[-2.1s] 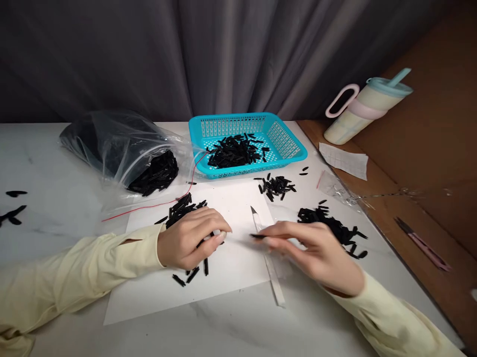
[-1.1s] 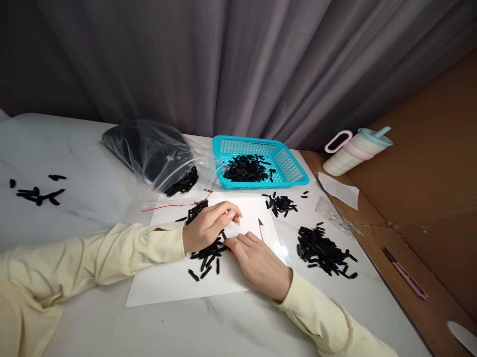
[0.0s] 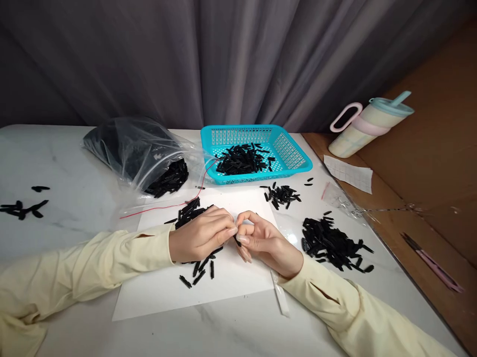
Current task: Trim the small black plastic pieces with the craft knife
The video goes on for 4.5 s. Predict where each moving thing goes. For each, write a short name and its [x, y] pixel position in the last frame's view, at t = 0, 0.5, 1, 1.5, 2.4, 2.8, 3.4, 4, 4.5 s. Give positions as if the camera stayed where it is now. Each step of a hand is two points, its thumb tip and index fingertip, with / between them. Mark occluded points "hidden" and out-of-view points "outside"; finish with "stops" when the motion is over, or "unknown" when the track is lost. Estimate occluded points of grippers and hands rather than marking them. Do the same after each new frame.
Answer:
small black plastic piece: [237, 239] [239, 228] [238, 230] [238, 231] stops
right hand: [241, 239]/[242, 227] [238, 232]/[241, 228] [239, 232]/[240, 234] [243, 230]/[243, 239] [242, 235]/[243, 243] stops

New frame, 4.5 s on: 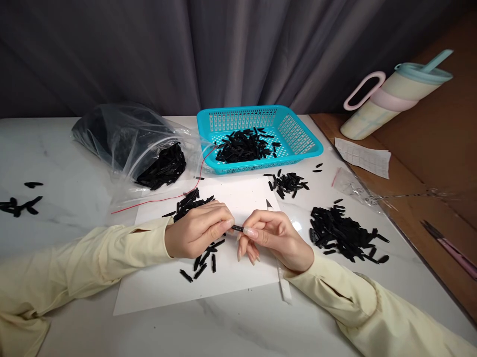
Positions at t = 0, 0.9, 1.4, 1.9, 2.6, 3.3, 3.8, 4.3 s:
small black plastic piece: [238, 228] [239, 227] [241, 217] [243, 219] [242, 218] hidden hidden hidden
small black plastic piece: hidden hidden hidden hidden hidden hidden [218, 207] [236, 218]
left hand: [229, 222]/[228, 236] [228, 225]/[230, 234] [228, 219]/[236, 220] [232, 220]/[238, 217] [232, 222]/[240, 214] [236, 293]/[217, 291] [225, 248]/[237, 243] [231, 216]/[234, 215]
right hand: [246, 229]/[247, 239] [246, 230]/[247, 236] [247, 222]/[247, 224] [249, 225]/[246, 223] [251, 225]/[243, 221] [198, 222]/[196, 206] [213, 214]/[221, 210] [232, 227]/[238, 218]

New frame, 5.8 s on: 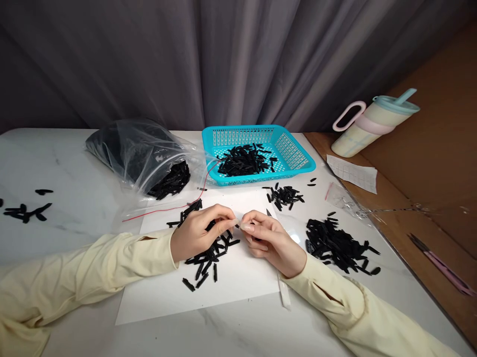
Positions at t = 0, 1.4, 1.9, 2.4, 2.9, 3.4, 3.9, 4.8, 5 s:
small black plastic piece: [238, 226] [232, 235] [235, 239] [238, 243] [236, 239] stops
handful of small black plastic pieces: hidden [256, 241] [253, 252] [258, 252] [258, 252] [260, 252] stops
left hand: [231, 221]/[234, 224] [238, 221]/[233, 232] [247, 240]/[235, 230] [240, 236]/[241, 228] [241, 227]/[237, 226] [238, 227]/[236, 223] [235, 227]/[235, 223] [232, 229]/[235, 221] [232, 230]/[235, 221]
right hand: [244, 226]/[246, 226] [232, 239]/[242, 230] [225, 247]/[239, 249] [229, 248]/[245, 254] [231, 244]/[232, 246] [236, 241]/[231, 243] [238, 241]/[231, 241] stops

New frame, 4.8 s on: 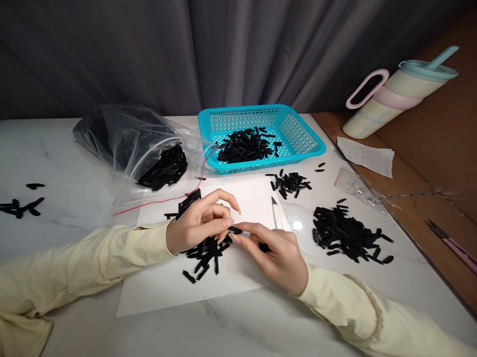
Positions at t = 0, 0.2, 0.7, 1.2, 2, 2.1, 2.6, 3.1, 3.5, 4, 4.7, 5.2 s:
small black plastic piece: [235, 230] [235, 230] [237, 229] [239, 228] [239, 224] [251, 204] hidden hidden hidden hidden hidden hidden
handful of small black plastic pieces: [264, 247] [264, 247] [266, 245] [268, 243] [271, 241] [284, 224] [254, 203] [254, 218] [253, 232] [253, 230] [259, 241] [264, 242]
left hand: [233, 220]/[236, 211] [232, 221]/[235, 211] [233, 223]/[236, 210] [232, 223]/[237, 209] [231, 227]/[237, 209] [230, 224]/[235, 203] [231, 208]/[231, 203] [237, 218]/[242, 216] [237, 220]/[243, 216] [233, 208]/[237, 213] [231, 203]/[230, 215] [233, 209]/[228, 226]
right hand: [238, 234]/[232, 230] [238, 234]/[232, 231] [239, 234]/[234, 231] [241, 231]/[239, 230] [245, 231]/[243, 231] [258, 205]/[255, 205] [249, 189]/[236, 191] [240, 216]/[238, 210] [244, 210]/[244, 218] [246, 202]/[238, 216] [242, 213]/[242, 235] [243, 214]/[242, 234]

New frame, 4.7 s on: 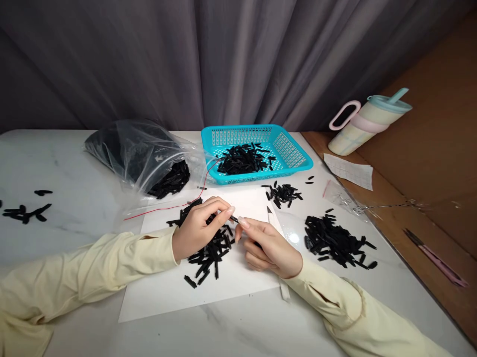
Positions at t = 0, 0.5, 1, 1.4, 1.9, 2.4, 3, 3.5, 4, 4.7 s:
small black plastic piece: [234, 219] [236, 224] [236, 226] [237, 225] [244, 225] hidden hidden hidden hidden hidden
handful of small black plastic pieces: [256, 244] [260, 245] [260, 244] [260, 244] [271, 243] [267, 248] [263, 253] [267, 252] [264, 253] hidden
left hand: [231, 211]/[230, 221] [233, 216]/[228, 231] [232, 218]/[229, 232] [231, 220]/[230, 232] [229, 217]/[232, 230] [229, 214]/[235, 227] [235, 229]/[237, 232] [242, 244]/[237, 243] [237, 231]/[234, 242] [240, 232]/[236, 239]
right hand: [241, 218]/[241, 239] [242, 220]/[241, 239] [244, 221]/[242, 238] [244, 220]/[244, 239] [254, 220]/[255, 239] [351, 225]/[359, 249] [242, 235]/[244, 239] [250, 227]/[252, 238] [248, 225]/[251, 241] [231, 248]/[236, 256]

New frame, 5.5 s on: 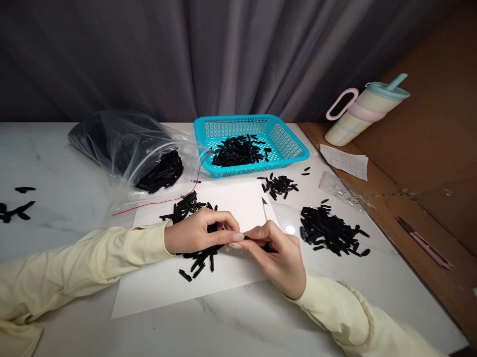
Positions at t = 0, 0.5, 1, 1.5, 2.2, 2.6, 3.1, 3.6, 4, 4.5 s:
small black plastic piece: [245, 238] [241, 227] [237, 231] [238, 229] [239, 228] [238, 228] [238, 231] [237, 230] [238, 227] [239, 224]
left hand: [241, 235]/[235, 242] [239, 226]/[232, 232] [239, 217]/[227, 238] [239, 222]/[229, 243] [238, 219]/[228, 239] [237, 219]/[228, 238] [238, 222]/[229, 237] [239, 221]/[228, 237] [236, 219]/[232, 230] [235, 218]/[233, 229]
right hand: [235, 239]/[253, 245] [244, 220]/[243, 237] [243, 220]/[243, 243] [243, 218]/[244, 245] [245, 218]/[243, 242] [246, 218]/[241, 241] [243, 222]/[243, 244] [242, 222]/[241, 244] [243, 227]/[243, 241] [247, 230]/[242, 235]

